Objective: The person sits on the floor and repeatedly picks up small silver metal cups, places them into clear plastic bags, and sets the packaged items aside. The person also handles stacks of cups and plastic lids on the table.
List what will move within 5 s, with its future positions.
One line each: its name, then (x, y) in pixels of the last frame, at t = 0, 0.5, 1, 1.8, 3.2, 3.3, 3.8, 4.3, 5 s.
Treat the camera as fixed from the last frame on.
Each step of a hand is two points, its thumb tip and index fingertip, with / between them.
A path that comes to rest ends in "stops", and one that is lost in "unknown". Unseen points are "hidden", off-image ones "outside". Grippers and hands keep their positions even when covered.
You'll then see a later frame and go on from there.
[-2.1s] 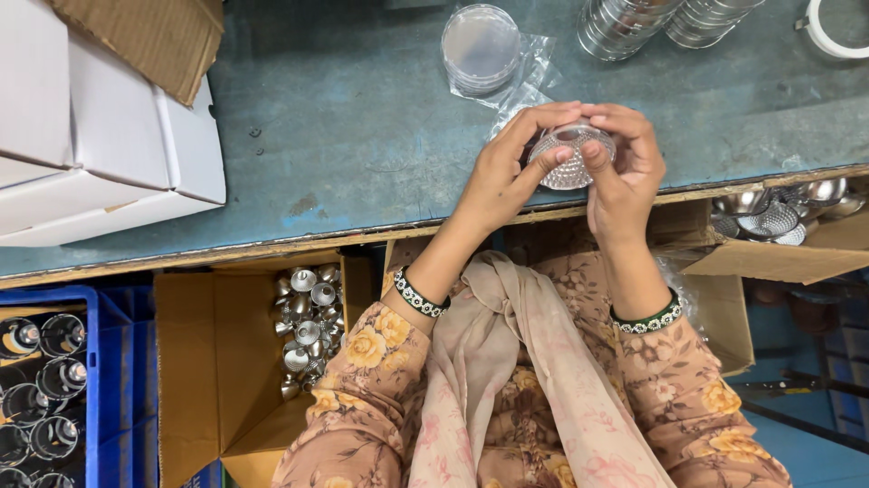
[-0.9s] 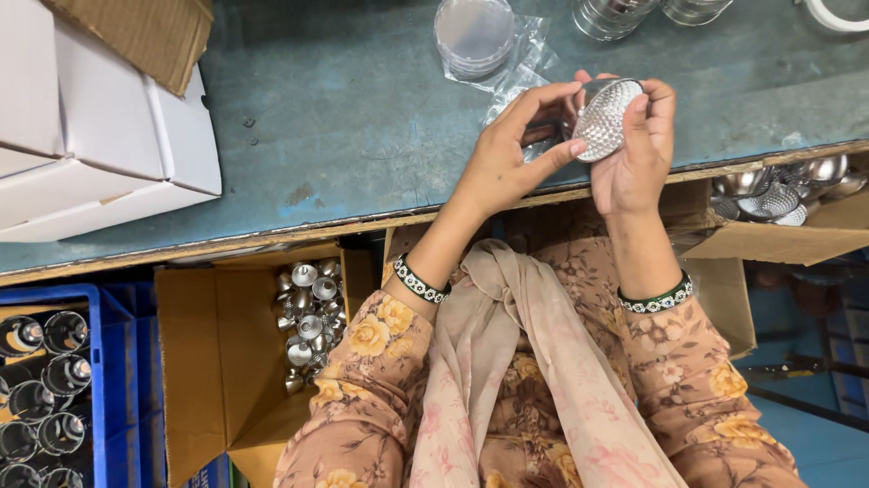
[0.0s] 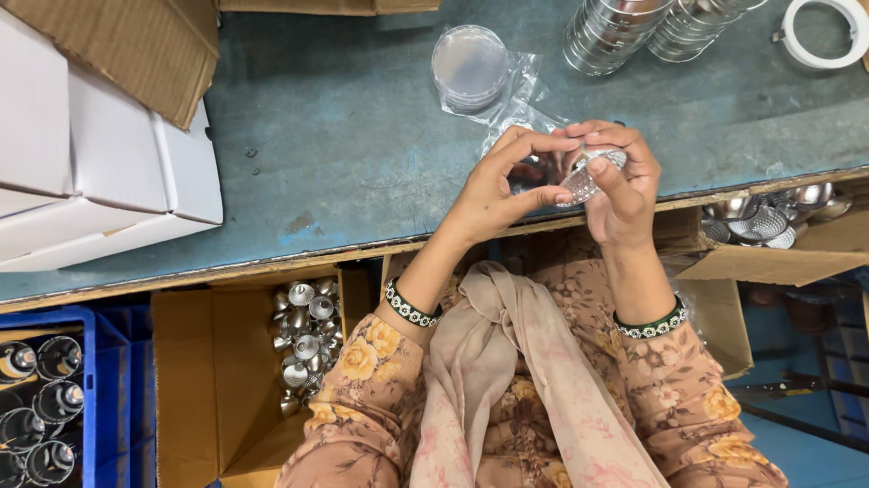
silver reflector cup: (587, 174) (553, 124) (559, 133) (551, 142) hidden hidden hidden hidden hidden
left hand: (568, 198)/(571, 146) (514, 136)/(517, 103) (518, 141)/(523, 108) (550, 193)/(520, 114) (518, 160)/(527, 143) (519, 163)/(528, 146) (534, 168)/(542, 149) (487, 149)/(496, 160) (489, 119)/(504, 42)
right hand: (596, 163)/(593, 143) (590, 161)/(589, 111) (594, 157)/(583, 120) (589, 170)/(585, 122) (846, 269)/(783, 293) (853, 340)/(778, 361) unknown

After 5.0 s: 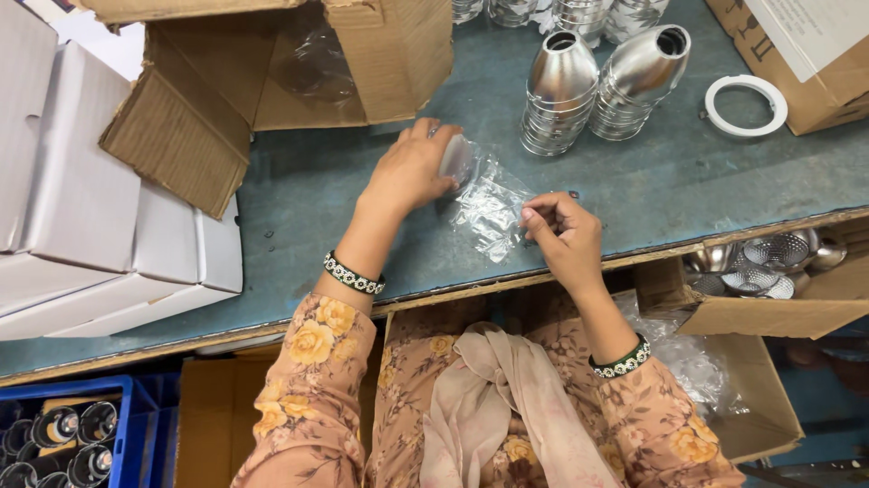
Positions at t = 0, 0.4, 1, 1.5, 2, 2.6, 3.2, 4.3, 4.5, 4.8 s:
silver reflector cup: (562, 72) (562, 72) (562, 72) (562, 72) (562, 72) (543, 79) (544, 49) (485, 231) (487, 232) (515, 225)
clear plastic disc: hidden hidden (443, 154) (440, 154) (449, 237) (440, 232) (442, 235) (450, 235) (458, 235) (448, 230)
left hand: (452, 188)/(457, 128) (455, 193)/(456, 120) (452, 176)/(449, 109) (453, 168)/(443, 97) (449, 257)/(444, 195) (432, 241)/(437, 188) (434, 243)/(443, 189) (448, 258)/(454, 195) (447, 260)/(454, 197) (445, 258)/(438, 192)
right hand: (527, 211)/(527, 207) (527, 211)/(526, 208) (523, 211)/(524, 209) (522, 211)/(523, 209) (533, 183)/(536, 181) (536, 80)/(529, 50) (536, 47)/(531, 12) (495, 251)/(505, 204) (488, 264)/(497, 205) (522, 238)/(531, 194)

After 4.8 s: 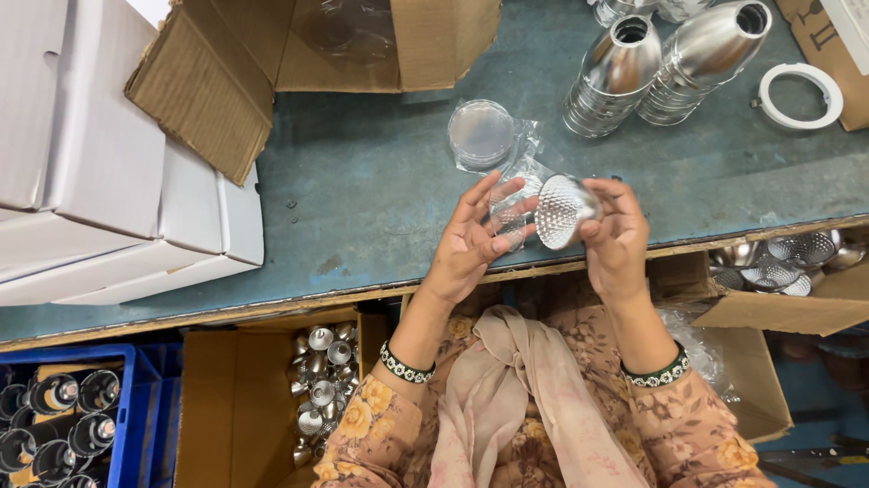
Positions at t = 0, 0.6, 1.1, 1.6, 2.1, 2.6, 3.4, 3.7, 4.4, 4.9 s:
silver reflector cup: (566, 211) (555, 213) (556, 214) (556, 217) (549, 224) (579, 224) (567, 233) (567, 233) (524, 226) (543, 235)
clear plastic disc: (508, 214) (533, 214) (534, 215) (535, 218) (539, 226) hidden hidden hidden hidden hidden
left hand: (505, 244)/(496, 173) (543, 256)/(530, 186) (546, 256)/(535, 188) (548, 259)/(538, 191) (558, 262)/(551, 207) (564, 256)/(550, 194) (553, 250)/(553, 205) (555, 252)/(556, 206) (540, 244)/(530, 209) (551, 246)/(543, 210)
right hand: (585, 226)/(591, 181) (554, 232)/(569, 186) (556, 233)/(568, 186) (560, 235)/(570, 189) (548, 247)/(561, 192) (575, 233)/(587, 196) (573, 242)/(576, 226) (575, 241)/(577, 226) (550, 247)/(565, 222) (561, 241)/(556, 220)

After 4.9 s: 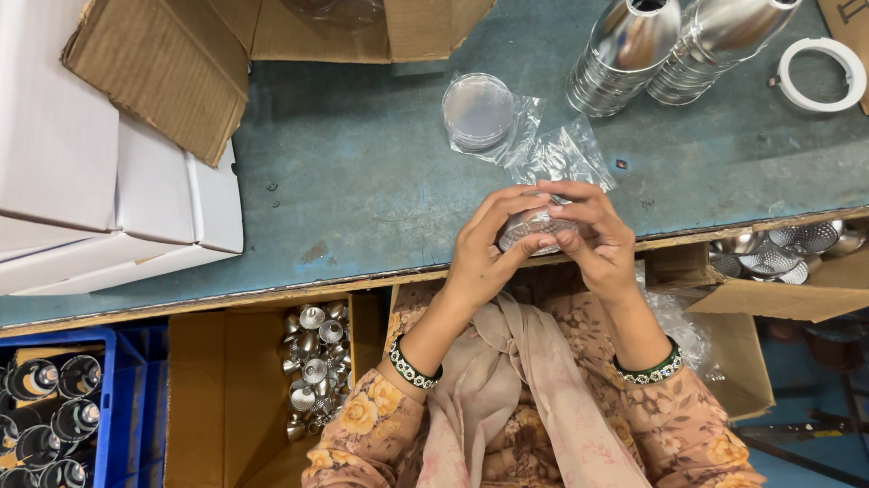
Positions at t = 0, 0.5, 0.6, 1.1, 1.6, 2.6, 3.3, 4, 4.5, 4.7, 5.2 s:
silver reflector cup: (539, 226) (553, 225) (553, 223) (574, 226) (778, 274) hidden hidden hidden hidden hidden hidden
empty clear plastic bag: (565, 157) (565, 157) (565, 157) (565, 157) (565, 157) (555, 196) (469, 215) stops
left hand: (548, 239)/(540, 200) (552, 243)/(532, 193) (552, 244)/(531, 193) (516, 252)/(485, 183) (519, 239)/(512, 201) (547, 246)/(559, 222) (484, 190)/(470, 155) (495, 154)/(506, 79) (504, 152)/(516, 68) (489, 152)/(502, 72) (482, 153)/(483, 78)
right hand: (559, 235)/(554, 212) (559, 230)/(554, 215) (558, 228)/(553, 214) (615, 234)/(599, 191) (779, 276)/(813, 268) (678, 293)/(680, 284) (595, 187)/(615, 171) stops

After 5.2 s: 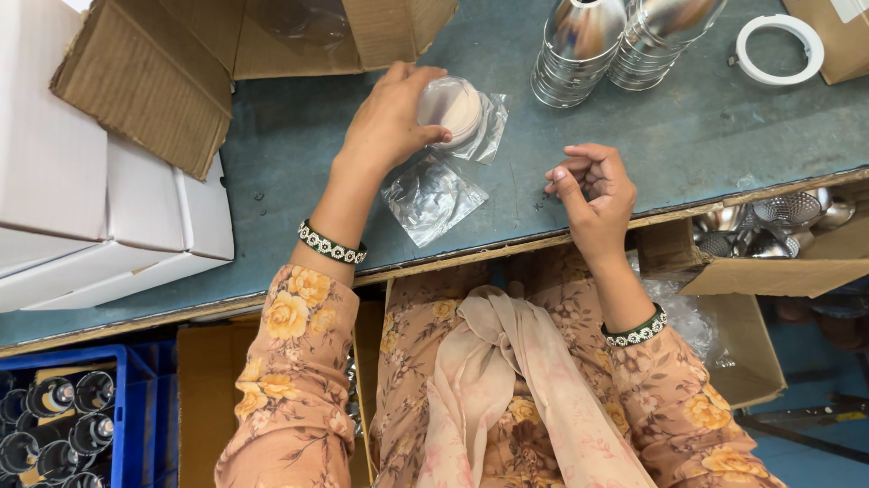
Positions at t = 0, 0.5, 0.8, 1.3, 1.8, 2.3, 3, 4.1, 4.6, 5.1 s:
silver reflector cup: (585, 27) (585, 27) (585, 27) (585, 27) (585, 27) (585, 27) (585, 27) (585, 27) (574, 17) (616, 50)
clear plastic disc: (445, 107) (443, 108) (444, 106) (429, 83) (519, 145) (530, 165) (515, 169) (425, 195) (413, 202) (421, 211)
left hand: (447, 144)/(441, 73) (445, 125)/(425, 66) (414, 80)/(409, 88) (400, 57)/(397, 72) (486, 119)/(478, 124) (500, 144)/(489, 144) (486, 144)/(481, 146) (410, 229)/(412, 143) (379, 227)/(403, 152) (428, 245)/(416, 162)
right hand: (559, 168)/(570, 151) (559, 168)/(570, 152) (560, 168)/(570, 152) (561, 167)/(569, 156) (586, 157)/(563, 146) (554, 179)/(547, 175) (555, 189)/(548, 170) (546, 127)/(580, 89) (555, 30)/outside (601, 85)/(625, 81)

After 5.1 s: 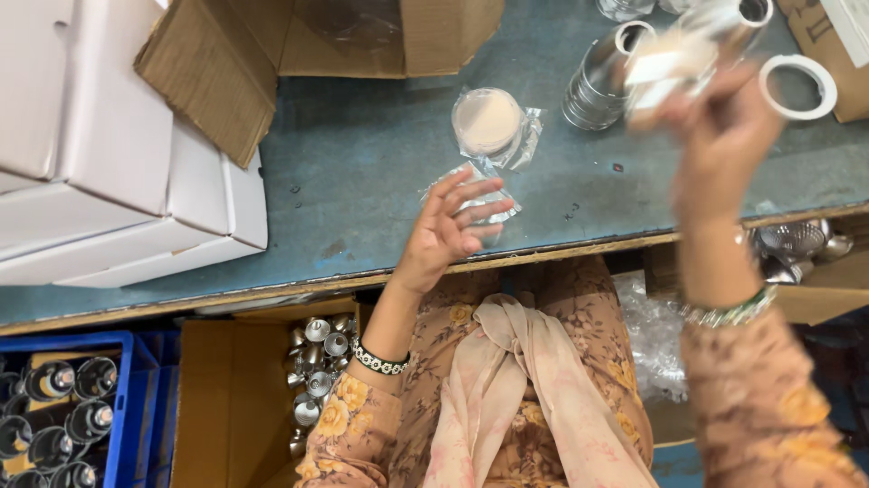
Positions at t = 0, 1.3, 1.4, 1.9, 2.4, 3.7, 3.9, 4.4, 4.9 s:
silver reflector cup: (668, 77) (564, 210) (563, 212) (557, 211) (540, 215) (533, 205) (546, 212) (545, 216) (535, 234)
clear plastic disc: (475, 213) (548, 206) (548, 208) (544, 209) (536, 216) hidden hidden hidden hidden
left hand: (481, 245)/(472, 166) (560, 252)/(558, 191) (561, 253)/(558, 191) (558, 252)/(553, 188) (550, 246)/(561, 197) (525, 214)/(512, 169) (537, 233)/(539, 194) (539, 231)/(542, 195) (494, 233)/(487, 184)
right hand: (661, 108)/(678, 106) (581, 210)/(585, 219) (582, 210)/(583, 219) (581, 213)/(579, 218) (541, 230)/(557, 182) (557, 221)/(564, 180) (553, 232)/(562, 190) (549, 225)/(555, 199) (565, 250)/(569, 207)

